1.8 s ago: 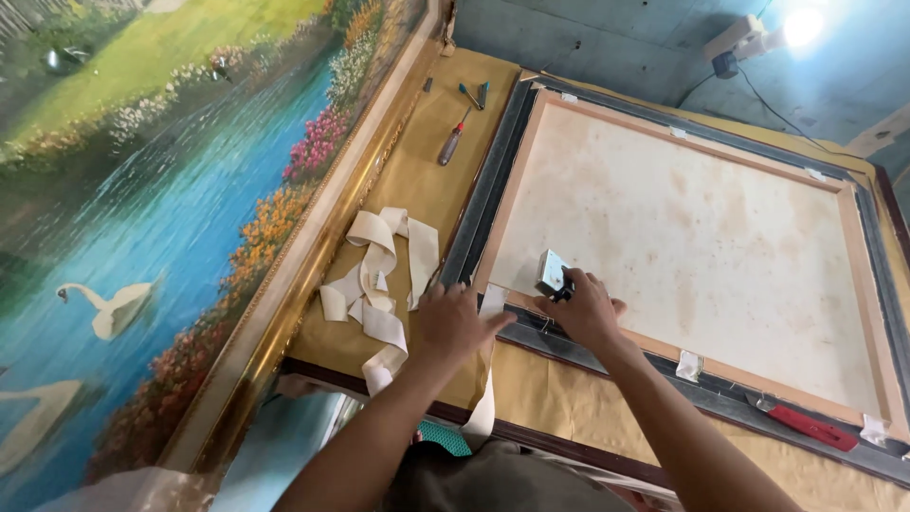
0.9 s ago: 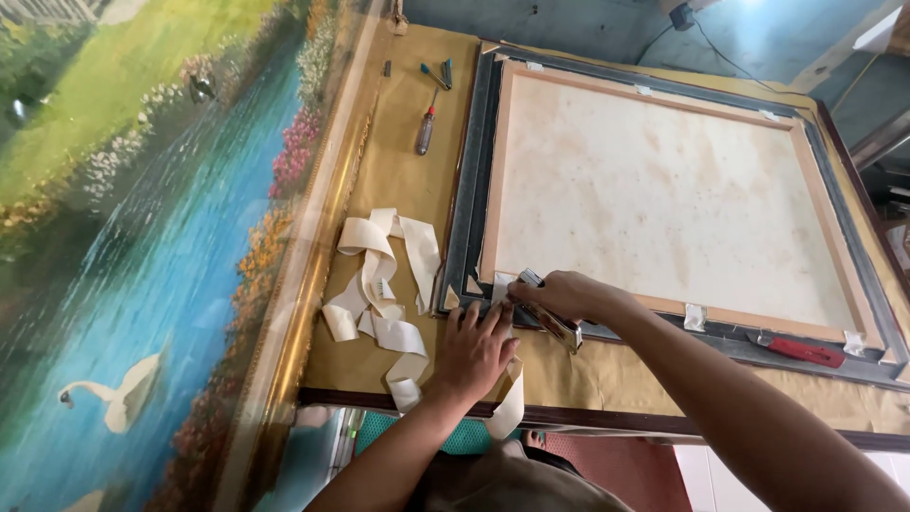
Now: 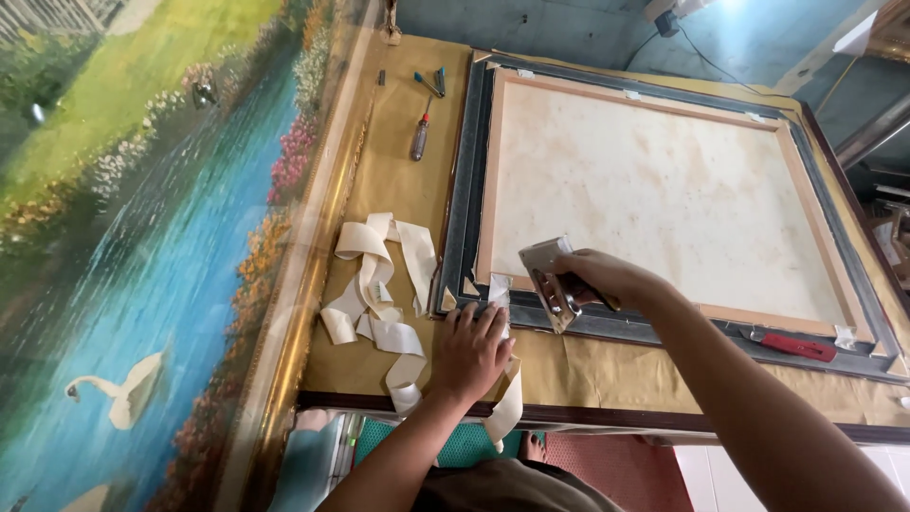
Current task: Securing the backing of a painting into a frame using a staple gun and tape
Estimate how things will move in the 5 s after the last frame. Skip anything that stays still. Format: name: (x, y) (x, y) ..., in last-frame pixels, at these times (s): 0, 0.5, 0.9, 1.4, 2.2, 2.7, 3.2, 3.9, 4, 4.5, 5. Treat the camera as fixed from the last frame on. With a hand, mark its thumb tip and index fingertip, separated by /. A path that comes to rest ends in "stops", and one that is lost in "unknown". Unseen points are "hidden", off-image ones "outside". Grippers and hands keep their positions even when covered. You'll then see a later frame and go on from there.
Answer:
metal staple gun: (552, 282) (525, 308) (511, 287) (607, 347) (805, 411) (834, 383) (905, 368) outside outside outside outside
cream canvas tape strip: (508, 398) (507, 397) (505, 393) (513, 398) (552, 293) stops
left hand: (512, 339)/(504, 313) (508, 336)/(502, 318) (507, 336)/(502, 317) (527, 334)/(512, 325) (798, 430)/(800, 402) (841, 402)/(843, 390) (904, 388)/(907, 379) outside outside outside outside
right hand: (542, 268)/(548, 282) (485, 286)/(523, 314) (486, 285)/(519, 318) (598, 360)/(603, 362) (868, 400)/(837, 391) outside outside outside outside outside outside

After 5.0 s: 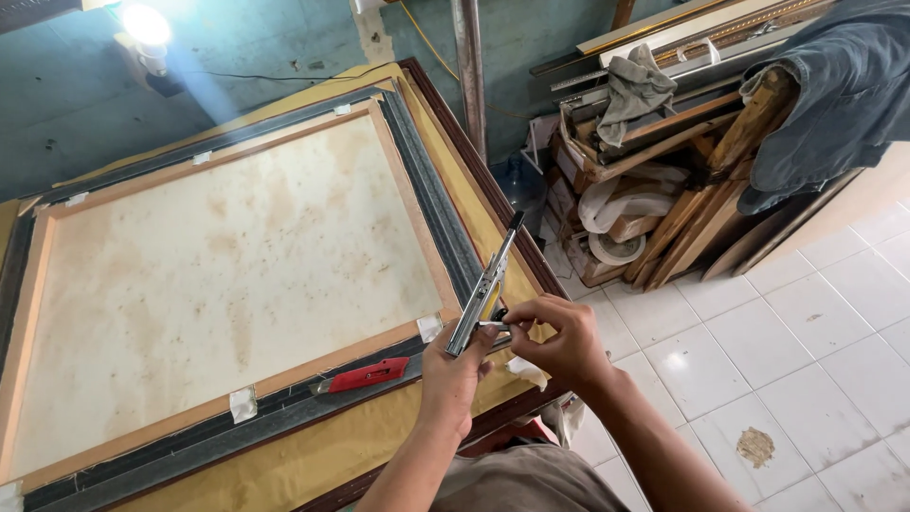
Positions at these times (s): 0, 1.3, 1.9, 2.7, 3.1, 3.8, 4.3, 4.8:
metal staple gun: (476, 310) (484, 306) (484, 301) (496, 313) (487, 336) (490, 317) (449, 340) (310, 479)
small strip of staples: (493, 324) (523, 325) (542, 297) (529, 290) hidden hidden hidden hidden
left hand: (498, 327)/(491, 323) (501, 323)/(500, 326) (500, 315)/(500, 318) (518, 332)/(507, 328) (512, 338)/(504, 334) (513, 335)/(509, 333) (458, 362)/(459, 362) (328, 485)/(318, 493)
right hand: (517, 329)/(504, 324) (543, 327)/(525, 326) (546, 312)/(552, 304) (534, 297)/(524, 286) (506, 314)/(497, 310) (563, 216)/(533, 217) (489, 220)/(449, 294) (335, 419)/(328, 423)

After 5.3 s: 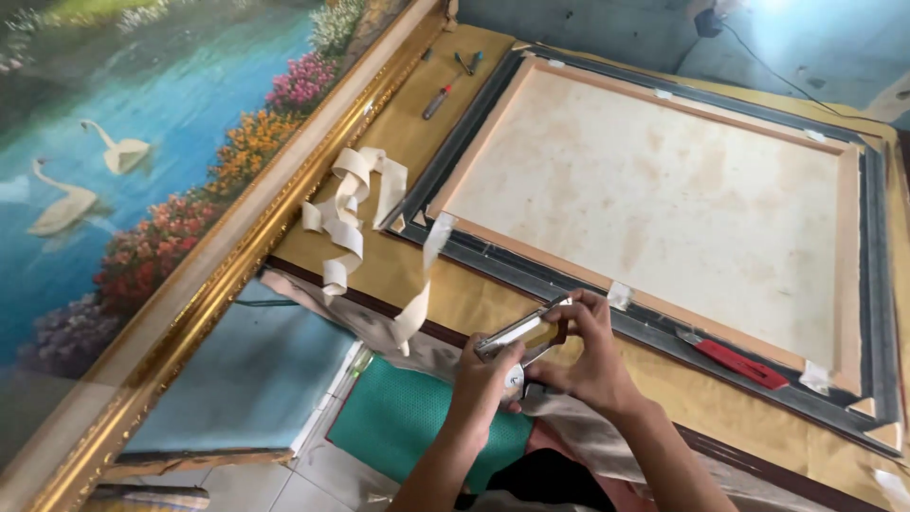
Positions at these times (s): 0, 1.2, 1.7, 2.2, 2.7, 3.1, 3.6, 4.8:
metal staple gun: (518, 341) (467, 224) (445, 219) (436, 202) (493, 259) (543, 323) (550, 330) (550, 330)
red utility knife: (737, 363) (737, 363) (737, 363) (737, 363) (737, 363) (737, 363) (726, 343) (463, 237)
cream canvas tape strip: (422, 287) (423, 310) (427, 310) (425, 311) (428, 314) (425, 318) (425, 307) (424, 323)
left hand: (522, 342)/(509, 344) (438, 261)/(435, 222) (435, 273)/(431, 231) (432, 271)/(430, 238) (441, 270)/(432, 237) (450, 260)/(447, 224) (459, 262)/(453, 227) (441, 265)/(437, 232)
right hand: (534, 364)/(552, 318) (456, 215)/(456, 234) (419, 196)/(442, 219) (416, 194)/(430, 214) (463, 255)/(486, 273) (517, 358)/(536, 310) (714, 360)/(727, 327) (455, 236)/(467, 237)

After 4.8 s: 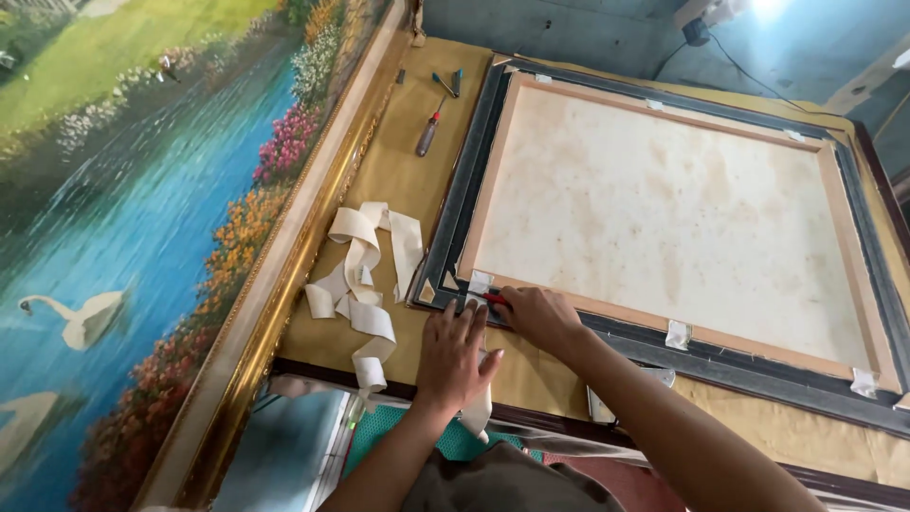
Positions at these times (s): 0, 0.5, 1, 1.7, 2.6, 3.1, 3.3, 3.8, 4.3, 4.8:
red utility knife: (498, 299) (497, 300) (525, 308) (490, 297) (368, 314) (368, 314) (368, 314) (364, 302) (350, 273) (415, 279)
cream canvas tape strip: (478, 407) (479, 408) (476, 407) (357, 224) (344, 260) (344, 260) (344, 260) (344, 260) (357, 249) (446, 298)
left hand: (502, 350)/(485, 310) (500, 350)/(483, 311) (500, 353)/(484, 312) (367, 229)/(365, 211) (533, 350)/(536, 338) (567, 322)/(566, 301) (449, 311)/(447, 296) (364, 312)/(360, 306) (365, 284)/(355, 281) (456, 285)/(453, 268)
right hand: (499, 306)/(508, 303) (497, 307)/(510, 306) (526, 316)/(537, 314) (481, 308)/(480, 290) (671, 345)/(676, 326) (693, 375)/(694, 357) (659, 368)/(656, 352) (564, 356)/(556, 344) (515, 379)/(514, 368) (617, 459)/(621, 393)

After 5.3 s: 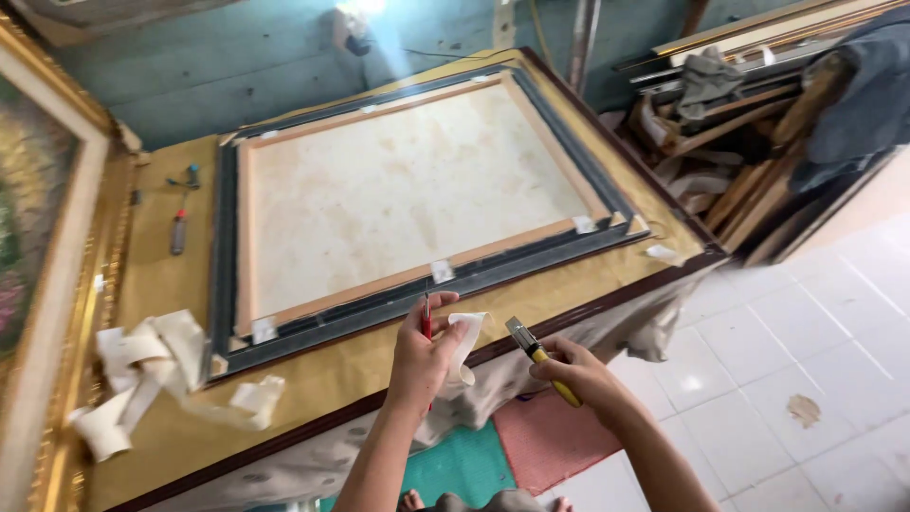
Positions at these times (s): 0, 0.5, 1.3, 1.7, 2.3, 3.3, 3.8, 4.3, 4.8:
metal staple gun: (532, 347) (776, 323) (831, 169) (800, 127) (703, 98) (624, 107) (622, 117) (625, 121) (627, 99)
red utility knife: (427, 324) (678, 278) (751, 196) (748, 184) (654, 190) (610, 188) (597, 198) (594, 205) (617, 184)
cream canvas tape strip: (461, 346) (724, 323) (786, 203) (766, 175) (663, 176) (613, 166) (606, 174) (604, 177) (624, 161)
left hand: (462, 324)/(455, 302) (720, 276)/(716, 263) (785, 172)/(768, 178) (743, 155)/(750, 162) (640, 171)/(648, 173) (606, 164)/(605, 177) (597, 173)/(598, 185) (592, 180)/(592, 192) (615, 154)/(614, 170)
right hand: (536, 374)/(530, 358) (783, 317)/(768, 324) (846, 182)/(818, 180) (812, 140)/(800, 135) (687, 105)/(690, 114) (618, 126)/(593, 131) (612, 137)/(592, 139) (615, 147)/(594, 136) (608, 127)/(595, 125)

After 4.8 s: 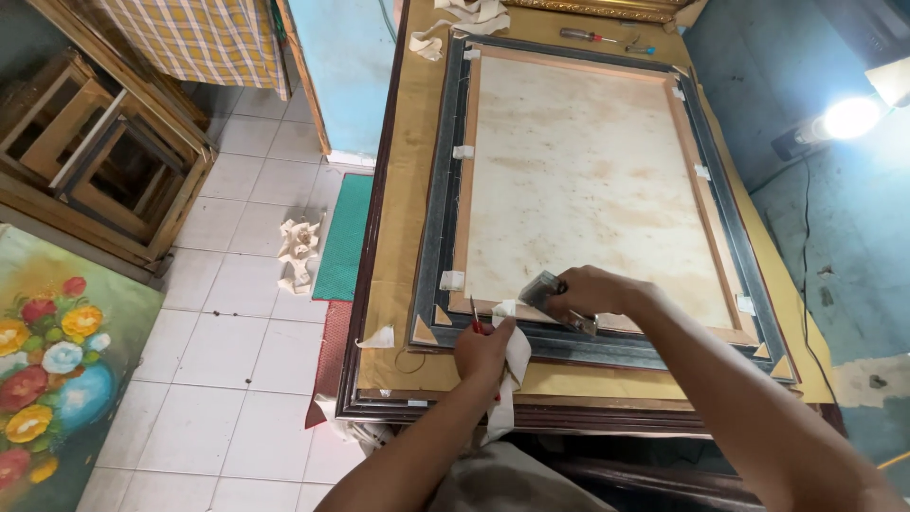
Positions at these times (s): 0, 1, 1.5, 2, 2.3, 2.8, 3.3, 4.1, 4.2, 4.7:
metal staple gun: (555, 302) (509, 297) (546, 308) (596, 384) (591, 383) (602, 387) stops
red utility knife: (479, 326) (474, 333) (473, 332) (495, 326) (513, 353) (538, 336) (555, 304) (542, 306) (551, 307) (570, 286)
cream canvas tape strip: (513, 363) (509, 367) (509, 362) (510, 385) (507, 414) (505, 416) (508, 363) (515, 356) (515, 356) (508, 365)
left hand: (513, 323)/(501, 334) (499, 333)/(498, 341) (501, 330)/(495, 341) (514, 317)/(505, 330) (534, 343)/(523, 343) (544, 334)/(530, 328) (532, 362)/(515, 325) (535, 368)/(514, 322) (536, 367)/(516, 322) (520, 302)/(509, 297)
right hand: (543, 307)/(563, 317) (504, 316)/(536, 321) (542, 331)/(562, 332) (570, 421)/(586, 376) (556, 426)/(578, 376) (536, 374)/(538, 324) (541, 302)/(551, 317) (530, 310)/(555, 317) (539, 312)/(564, 318) (559, 291)/(574, 316)

